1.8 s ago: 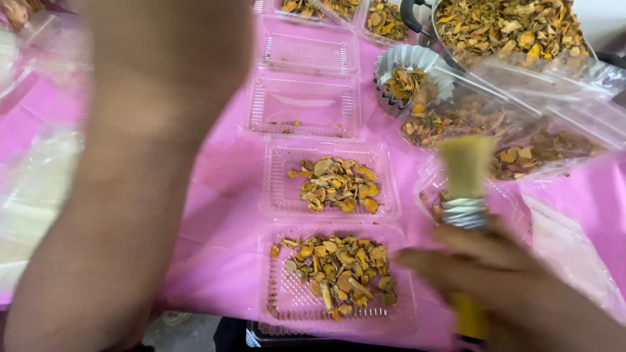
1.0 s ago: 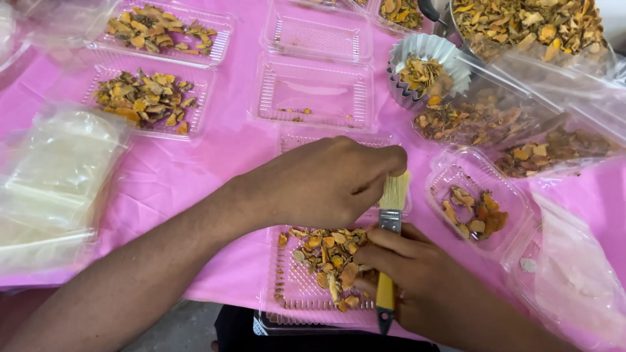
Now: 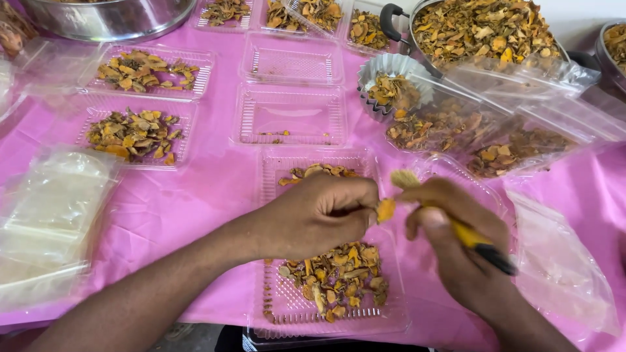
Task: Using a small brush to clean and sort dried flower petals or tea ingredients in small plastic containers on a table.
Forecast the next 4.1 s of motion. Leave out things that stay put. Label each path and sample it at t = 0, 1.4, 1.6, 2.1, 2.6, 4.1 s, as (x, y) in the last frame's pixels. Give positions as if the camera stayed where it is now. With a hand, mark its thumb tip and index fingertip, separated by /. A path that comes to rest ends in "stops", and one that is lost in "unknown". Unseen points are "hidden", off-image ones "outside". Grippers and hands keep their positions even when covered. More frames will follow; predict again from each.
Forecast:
yellow-handled paintbrush: (452, 223) (411, 226) (411, 233) (448, 238) (477, 251) (450, 213)
orange dried root slice: (385, 209) hidden (378, 233) (393, 211) (375, 184) hidden
left hand: (371, 219)/(354, 232) (370, 231)/(356, 240) (372, 230)/(359, 239) (383, 216)/(384, 221) (369, 188)/(359, 198) (325, 254)/(335, 262)
right hand: (423, 211)/(405, 197) (379, 234)/(388, 213) (374, 249)/(384, 216) (398, 219)/(390, 220) (462, 230)/(454, 213) (428, 202)/(417, 196)

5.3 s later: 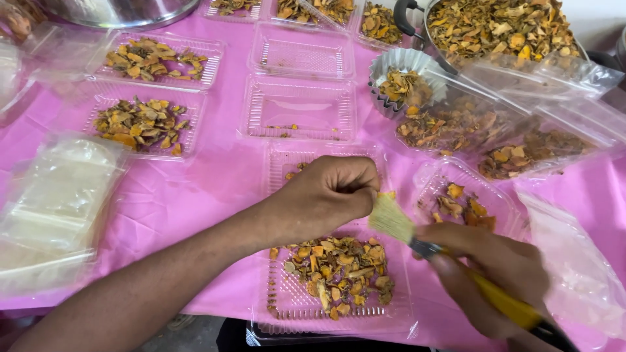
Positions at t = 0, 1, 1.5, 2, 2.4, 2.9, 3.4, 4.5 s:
yellow-handled paintbrush: (465, 272) (483, 242) (443, 232) (514, 195) (465, 222) (438, 242) (484, 246) (431, 247)
round yellow dried slice: (387, 198) (389, 201) (409, 218) (454, 189) stops
small yellow dried slice: hidden hidden hidden hidden hidden (393, 244) (392, 227) (394, 224)
left hand: (364, 201)/(353, 209) (372, 209)/(352, 216) (388, 222)/(365, 231) (374, 260)/(356, 258) (361, 253)/(356, 263) (378, 246)/(365, 253) (383, 224)/(373, 235) (391, 214)/(372, 229)
right hand: (444, 248)/(432, 231) (460, 224)/(459, 199) (421, 220)/(413, 209) (496, 174)/(480, 173) (439, 204)/(428, 199) (404, 244)/(399, 225) (453, 240)/(449, 220) (405, 237)/(403, 229)

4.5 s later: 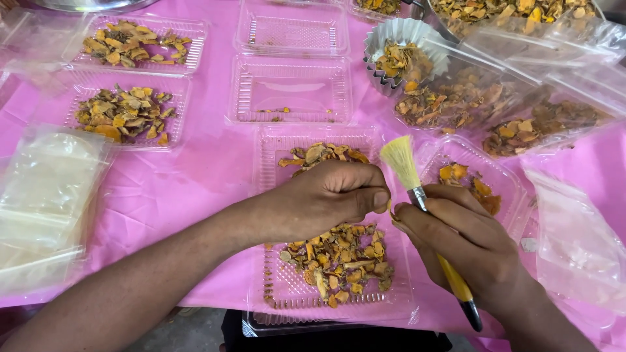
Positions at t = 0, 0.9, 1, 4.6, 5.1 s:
yellow-handled paintbrush: (432, 233) (517, 238) (495, 250) hidden (471, 280)
left hand: (389, 199)/(369, 216) (388, 198)/(369, 214) (388, 196)/(362, 207) (367, 258)/(360, 254) (385, 244)/(402, 237)
right hand: (404, 223)/(402, 215) (501, 227)/(484, 195) (462, 238)/(445, 211) unknown

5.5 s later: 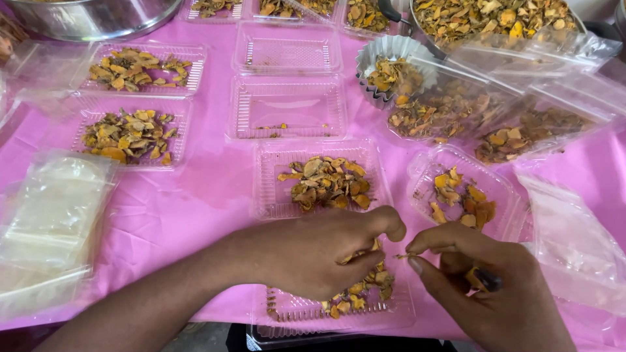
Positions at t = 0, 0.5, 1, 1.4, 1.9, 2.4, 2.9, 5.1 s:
yellow-handled paintbrush: (477, 278) (521, 282) (498, 273) (474, 275) (435, 259) (430, 246) (455, 290) hidden
small tan dried slice: hidden hidden hidden hidden (388, 242) (391, 234) (377, 205) hidden
left hand: (382, 258)/(392, 250) (361, 260)/(360, 263) (347, 255)/(354, 258) (368, 254)/(356, 260) (376, 250)/(376, 258) (383, 236)/(378, 245) (368, 211)/(353, 227) (313, 253)/(347, 257)
right hand: (415, 263)/(409, 256) (505, 257)/(477, 243) (537, 292)/(494, 250) (478, 280)/(463, 252) (407, 261)/(394, 244) (402, 241)/(398, 233) (457, 293)/(435, 275) unknown

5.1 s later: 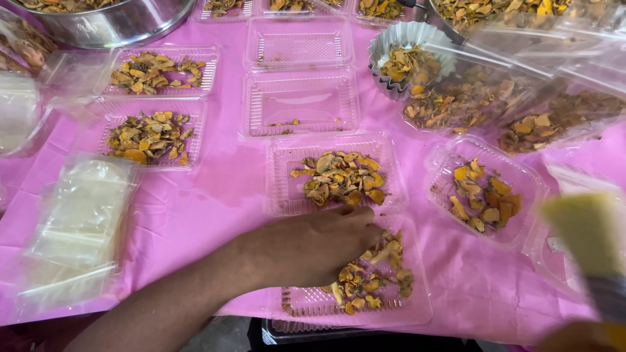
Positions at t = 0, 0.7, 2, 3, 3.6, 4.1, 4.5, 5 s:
yellow-handled paintbrush: hidden (460, 252) (494, 286) (482, 290) (435, 240) (569, 195) (463, 232) (447, 248)
long dried root strip: (387, 252) (395, 253) (399, 229) (393, 228) (402, 234) (465, 190) stops
left hand: (326, 251)/(360, 255) (386, 275)/(374, 275) (379, 230)/(367, 243) (373, 225)/(361, 233) (384, 234)/(379, 242) (317, 251)/(326, 257) (315, 252)/(304, 261) (314, 249)/(346, 252)

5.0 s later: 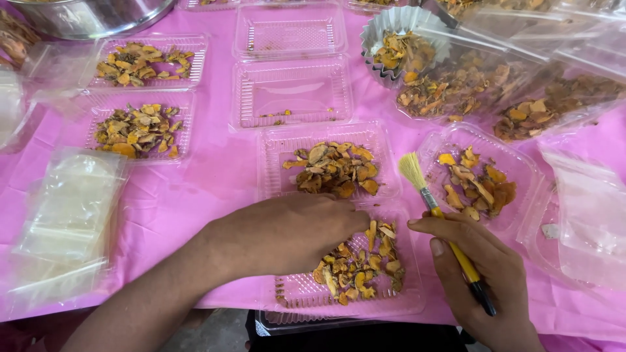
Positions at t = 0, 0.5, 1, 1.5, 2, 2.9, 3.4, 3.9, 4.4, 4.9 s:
yellow-handled paintbrush: (445, 233) (444, 233) (451, 237) (477, 263) (468, 295) (454, 243) (450, 228) (463, 295) (469, 225) (589, 181)
ragged brownish dried slice: hidden (402, 232) (406, 231) (384, 218) (382, 220) (396, 226) (405, 230) (386, 200) (403, 218) (519, 178)
left hand: (310, 237)/(342, 239) (398, 229)/(386, 236) (392, 220)/(375, 236) (385, 224)/(368, 238) (373, 224)/(380, 234) (395, 224)/(355, 235) (392, 238)/(395, 243) (378, 207)/(365, 222) (385, 221)/(388, 230) (282, 249)/(333, 247)
right hand: (439, 243)/(414, 227) (412, 252)/(414, 227) (412, 247)/(423, 241) (468, 276)/(473, 242) (473, 307)/(454, 270) (404, 256)/(416, 227) (409, 238)/(416, 222) (493, 314)/(460, 275) (450, 231)/(438, 208) (551, 176)/(560, 170)

